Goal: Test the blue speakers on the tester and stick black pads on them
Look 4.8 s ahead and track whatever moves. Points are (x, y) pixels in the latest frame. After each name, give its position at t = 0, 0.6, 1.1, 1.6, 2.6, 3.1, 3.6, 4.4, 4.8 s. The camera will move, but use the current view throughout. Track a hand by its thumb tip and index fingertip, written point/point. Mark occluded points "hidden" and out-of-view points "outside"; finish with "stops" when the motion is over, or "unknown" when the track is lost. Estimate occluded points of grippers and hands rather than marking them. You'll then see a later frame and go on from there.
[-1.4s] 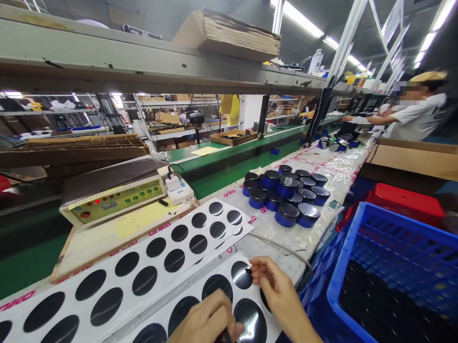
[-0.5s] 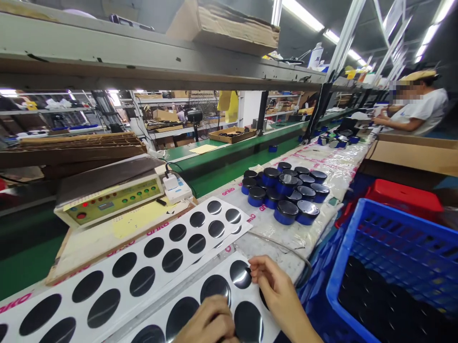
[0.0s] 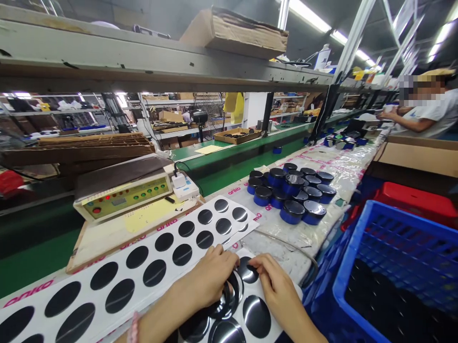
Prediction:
bunch of black sticker offcut rings: (226, 297) (192, 323) outside outside (196, 320) outside outside outside outside
left hand: (221, 282)/(239, 269) (189, 300)/(186, 315) (221, 338)/(236, 322) (230, 342)/(239, 338) (186, 312)/(205, 293) outside outside (149, 336)/(175, 330) outside
right hand: (262, 270)/(249, 269) (260, 271)/(248, 269) (261, 269)/(249, 267) (263, 269)/(250, 266) (225, 304)/(206, 279) (223, 301)/(206, 279) (220, 299)/(204, 285) (195, 321)/(188, 295) (192, 325)/(182, 298)

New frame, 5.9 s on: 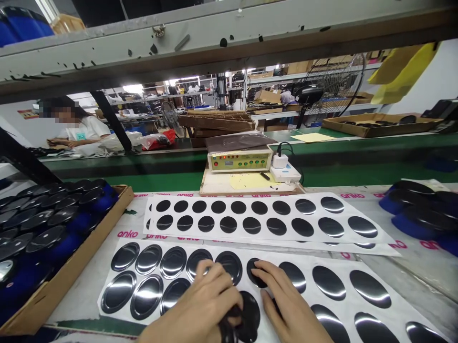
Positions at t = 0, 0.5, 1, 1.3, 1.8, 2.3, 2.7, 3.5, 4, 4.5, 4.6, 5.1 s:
white sheet of black round pads: (254, 293) (254, 293) (254, 293) (254, 293) (261, 289) (281, 277) stops
bunch of black sticker offcut rings: (235, 322) (229, 278) (199, 264) (202, 311) (212, 311) (258, 302) (224, 292) (238, 260) (226, 294) (199, 298) (174, 292) (209, 262)
left hand: (227, 309)/(237, 314) (226, 258)/(247, 260) (187, 258)/(203, 257) (174, 311)/(207, 299) (190, 301)/(215, 301) (238, 287)/(257, 288) (230, 272)/(224, 284) (225, 247)/(242, 253) (204, 288)/(233, 272) (192, 283)/(202, 290) (174, 281)/(184, 282) (203, 247)/(224, 247)
right hand: (265, 290)/(250, 273) (257, 289)/(241, 274) (255, 288)/(239, 275) (283, 269)/(279, 256) (301, 257)/(314, 262) (352, 230)/(369, 238) (261, 271)/(253, 253) (259, 277)/(251, 267) (248, 277)/(235, 267) (247, 279)/(232, 266) (247, 280)/(231, 267) (236, 276)/(224, 269)

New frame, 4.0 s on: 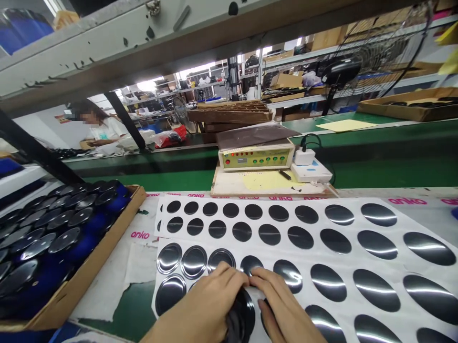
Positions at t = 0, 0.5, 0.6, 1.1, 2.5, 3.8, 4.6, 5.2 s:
bunch of black sticker offcut rings: (238, 319) (207, 323) (179, 313) (219, 275) (127, 313) (152, 277) (93, 283) (161, 301)
left hand: (213, 308)/(246, 292) (199, 302)/(210, 313) (179, 298)/(189, 304) (213, 256)/(236, 258) (115, 310)/(136, 293) (141, 264)/(166, 262) (101, 275)/(107, 269) (140, 299)/(175, 276)
right hand: (265, 299)/(248, 283) (263, 299)/(245, 281) (263, 300)/(244, 282) (250, 294)/(236, 284) (228, 304)/(214, 292) unknown

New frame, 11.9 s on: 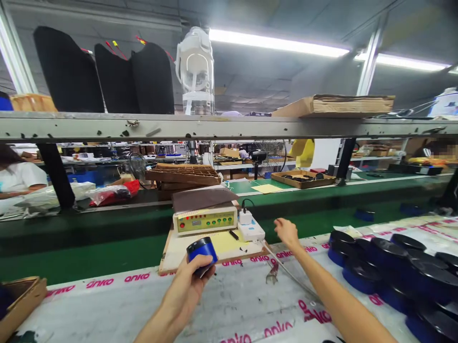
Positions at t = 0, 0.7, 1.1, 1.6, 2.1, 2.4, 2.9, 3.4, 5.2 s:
blue speaker with black top: (202, 254) (223, 296) (214, 296) (214, 296) (214, 296) (214, 296) (214, 296) (214, 296) (225, 313)
thin black charging cable: (250, 202) (257, 211) (255, 211) (258, 214) (286, 206) (265, 205) (269, 258) (285, 255) hidden
left hand: (208, 256)/(200, 240) (220, 323)/(222, 274) (253, 272)/(250, 253) (274, 251)/(269, 244) (276, 252)/(271, 245) (256, 235)/(254, 233) (267, 253)/(273, 252) (270, 260)/(274, 255) outside/(225, 281)
right hand: (266, 223)/(268, 220) (263, 224)/(263, 223) (264, 230)/(265, 228) (269, 233)/(269, 232) (295, 209)/(296, 206) (264, 208)/(262, 208) (266, 235)/(265, 236) (286, 214)/(288, 212) unknown

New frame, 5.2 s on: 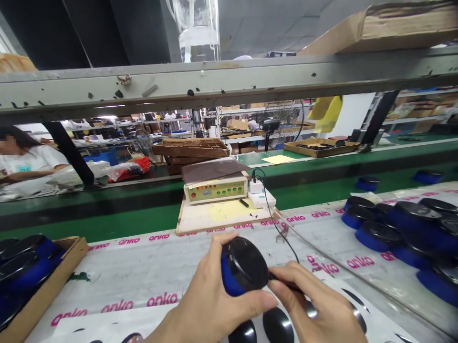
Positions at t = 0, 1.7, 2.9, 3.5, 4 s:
blue speaker with black top: (243, 267) (184, 239) (171, 238) stops
blue speaker with black top: hidden hidden (302, 257) (287, 247) (291, 248)
left hand: (272, 300)/(241, 241) (183, 245)/(186, 219) (200, 254)/(207, 236) (175, 256)/(185, 242) (184, 257)/(188, 255)

